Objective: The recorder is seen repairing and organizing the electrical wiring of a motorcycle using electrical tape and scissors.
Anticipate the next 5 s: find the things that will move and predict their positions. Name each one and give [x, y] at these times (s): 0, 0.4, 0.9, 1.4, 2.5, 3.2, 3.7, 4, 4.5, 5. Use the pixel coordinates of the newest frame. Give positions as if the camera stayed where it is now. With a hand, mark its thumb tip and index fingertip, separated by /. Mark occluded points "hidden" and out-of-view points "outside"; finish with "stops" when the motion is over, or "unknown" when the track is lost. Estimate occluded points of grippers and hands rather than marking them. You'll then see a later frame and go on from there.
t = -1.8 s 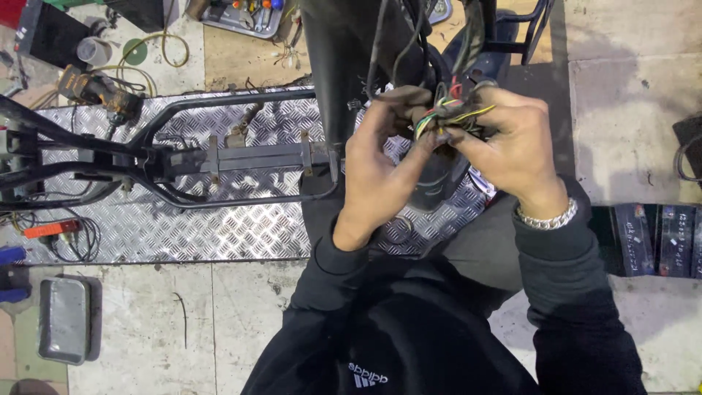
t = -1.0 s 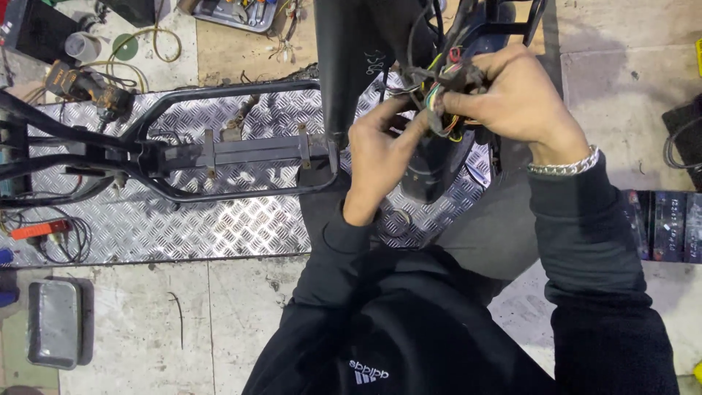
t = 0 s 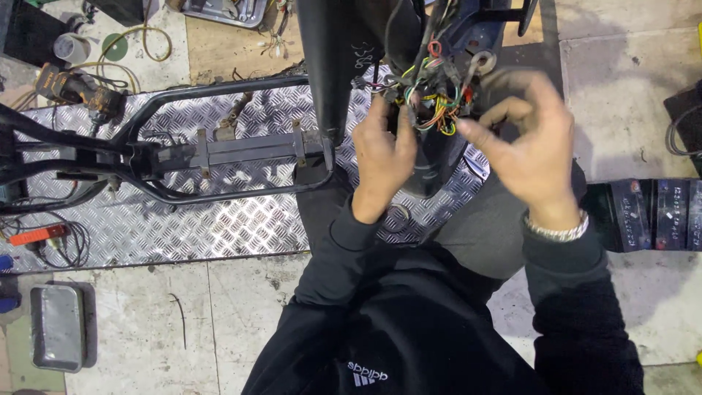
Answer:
multicolored wiring harness: [431, 94] [415, 102] [419, 116] [424, 121] [413, 123] [409, 128] [410, 131] [413, 131] [416, 132] [419, 142]
left hand: [410, 103]/[402, 100] [398, 99]/[400, 90] [402, 106]/[407, 96] [402, 112]/[407, 104] [403, 119]/[405, 114] [395, 118]/[400, 109] [397, 118]/[402, 107] [402, 119]/[406, 112] [401, 124]/[405, 116] [403, 134]/[408, 130]
right hand: [459, 124]/[485, 83] [455, 142]/[459, 122] [453, 146]/[463, 137] [455, 147]/[465, 128] [435, 187]/[431, 142] [447, 154]/[455, 151] [449, 143]/[464, 139] [450, 141]/[449, 136] [454, 137]/[454, 138] [462, 154]/[469, 143]

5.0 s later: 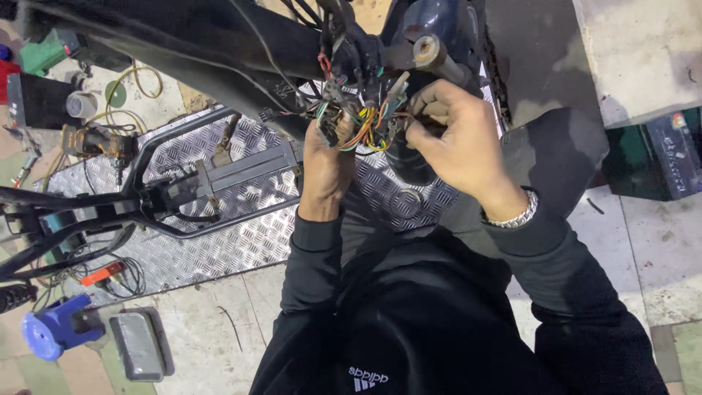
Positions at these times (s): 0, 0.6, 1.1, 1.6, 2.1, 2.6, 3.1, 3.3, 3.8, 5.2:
multicolored wiring harness: [364, 121] [364, 121] [360, 118] [357, 108] [363, 99] [374, 103] [365, 125] [364, 128] [366, 136] [366, 126]
left hand: [348, 114]/[353, 109] [347, 117]/[349, 106] [345, 115]/[347, 104] [342, 99]/[339, 95] [355, 93]/[353, 86] [362, 102]/[363, 94] [386, 164]/[377, 147] [370, 164]/[365, 147] [395, 164]/[361, 149] [368, 181]/[357, 159]
right hand: [409, 126]/[414, 113] [413, 140]/[411, 123] [407, 141]/[407, 123] [405, 127]/[405, 116] [402, 99]/[387, 88] [388, 114]/[386, 99] [398, 138]/[387, 116] [392, 139]/[391, 120] [394, 143]/[393, 129] [403, 140]/[400, 148]

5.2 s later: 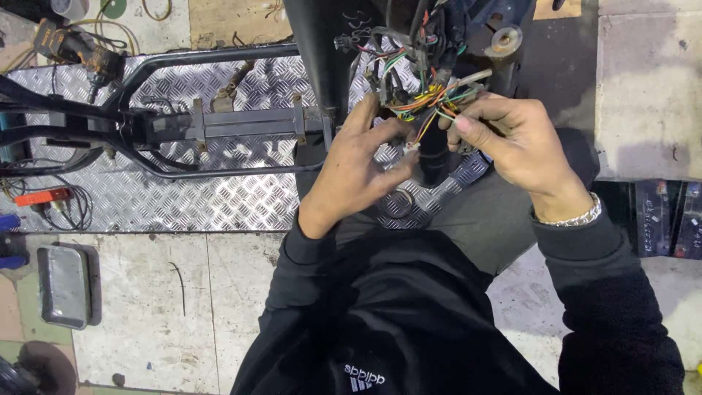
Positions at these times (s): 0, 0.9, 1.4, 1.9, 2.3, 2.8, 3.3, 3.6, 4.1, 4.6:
multicolored wiring harness: [426, 99] [436, 98] [426, 98] [423, 98] [422, 96] [425, 98] [425, 95] [418, 92] [425, 93] [416, 53]
left hand: [414, 158]/[409, 132] [418, 151]/[412, 125] [435, 140]/[421, 129] [424, 127]/[435, 123] [422, 128]/[438, 116] [425, 137]/[434, 127] [427, 128]/[432, 126] [424, 127]/[424, 130] [403, 127]/[420, 128] [419, 94]/[426, 105]
right hand: [460, 123]/[452, 132] [466, 115]/[476, 117] [448, 131]/[452, 123] [453, 126]/[446, 121] [447, 147]/[441, 125] [462, 142]/[457, 127] [464, 140]/[466, 129] [475, 131]/[470, 124] [497, 131]/[477, 136] [562, 40]/[519, 53]

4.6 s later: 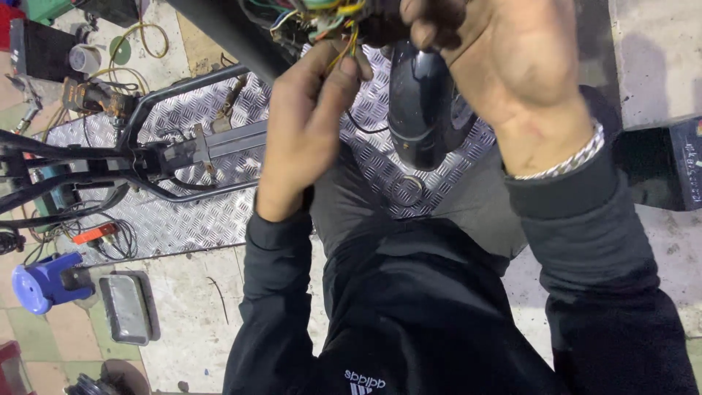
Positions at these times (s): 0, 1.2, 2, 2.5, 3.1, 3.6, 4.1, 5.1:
multicolored wiring harness: [335, 20] [371, 42] [368, 43] [379, 69] [338, 89] [345, 121] [379, 130] [384, 133]
left hand: [351, 65]/[364, 75] [369, 77]/[375, 96] [371, 89]/[330, 78] [355, 87]/[348, 26] [327, 113]/[329, 69] [375, 162]/[348, 120] [376, 102]/[403, 35] [364, 124]/[386, 78]
right hand: outside [388, 73]/[379, 53] [385, 70]/[385, 48] [369, 88]/[370, 68] [379, 117]/[377, 99] [347, 123]/[332, 107] [350, 121]/[343, 100] [357, 129]/[358, 115]

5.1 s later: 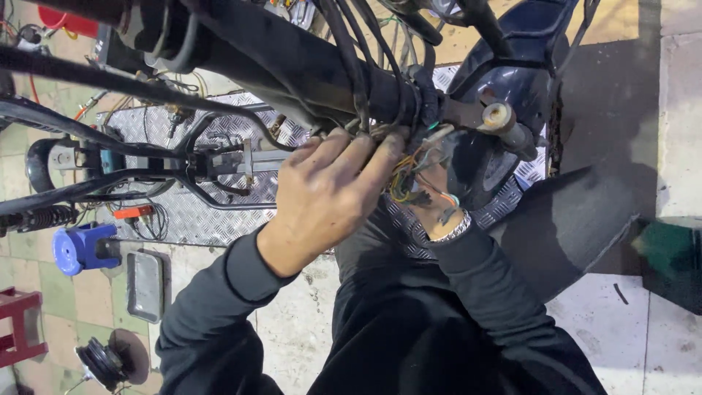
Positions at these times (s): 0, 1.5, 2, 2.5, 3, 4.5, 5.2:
multicolored wiring harness: [406, 167] [404, 154] [393, 157] [390, 169] [383, 124] [376, 130] [370, 134]
left hand: [378, 167]/[398, 128] [381, 153]/[370, 129] [371, 137]/[367, 111] [375, 147]/[375, 127] [379, 162]/[364, 144] [344, 156]/[341, 153] [378, 163]/[369, 149]
right hand: [385, 158]/[387, 144] [394, 159]/[398, 133] [390, 156]/[414, 100] [384, 145]/[385, 124] [384, 128]/[393, 124] [400, 118]/[401, 107] [392, 116]/[389, 107]

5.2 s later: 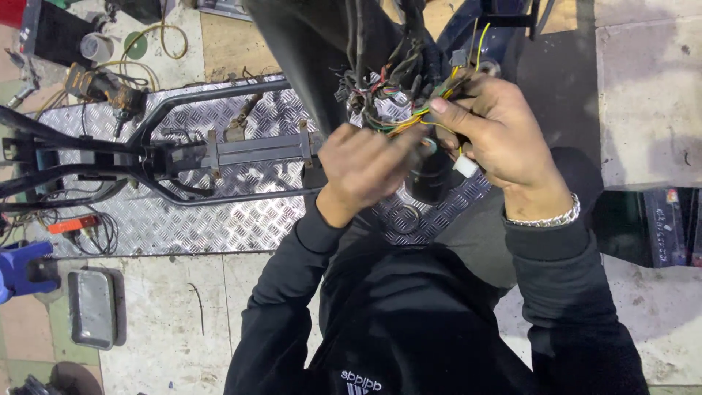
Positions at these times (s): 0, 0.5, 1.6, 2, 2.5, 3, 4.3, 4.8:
multicolored wiring harness: [415, 116] [414, 113] [407, 122] [409, 113] [428, 100] [427, 86] hidden hidden
left hand: [417, 146]/[417, 126] [396, 124]/[391, 113] [401, 132]/[404, 104] [413, 116]/[386, 79] [395, 115]/[419, 94] [439, 102]/[413, 88] unknown
right hand: [439, 101]/[433, 96] [440, 101]/[434, 95] [417, 136]/[414, 110] [410, 129]/[416, 106] [445, 82]/[449, 69] [442, 88]/[447, 70] [553, 134]/[552, 137] [450, 249]/[452, 236]

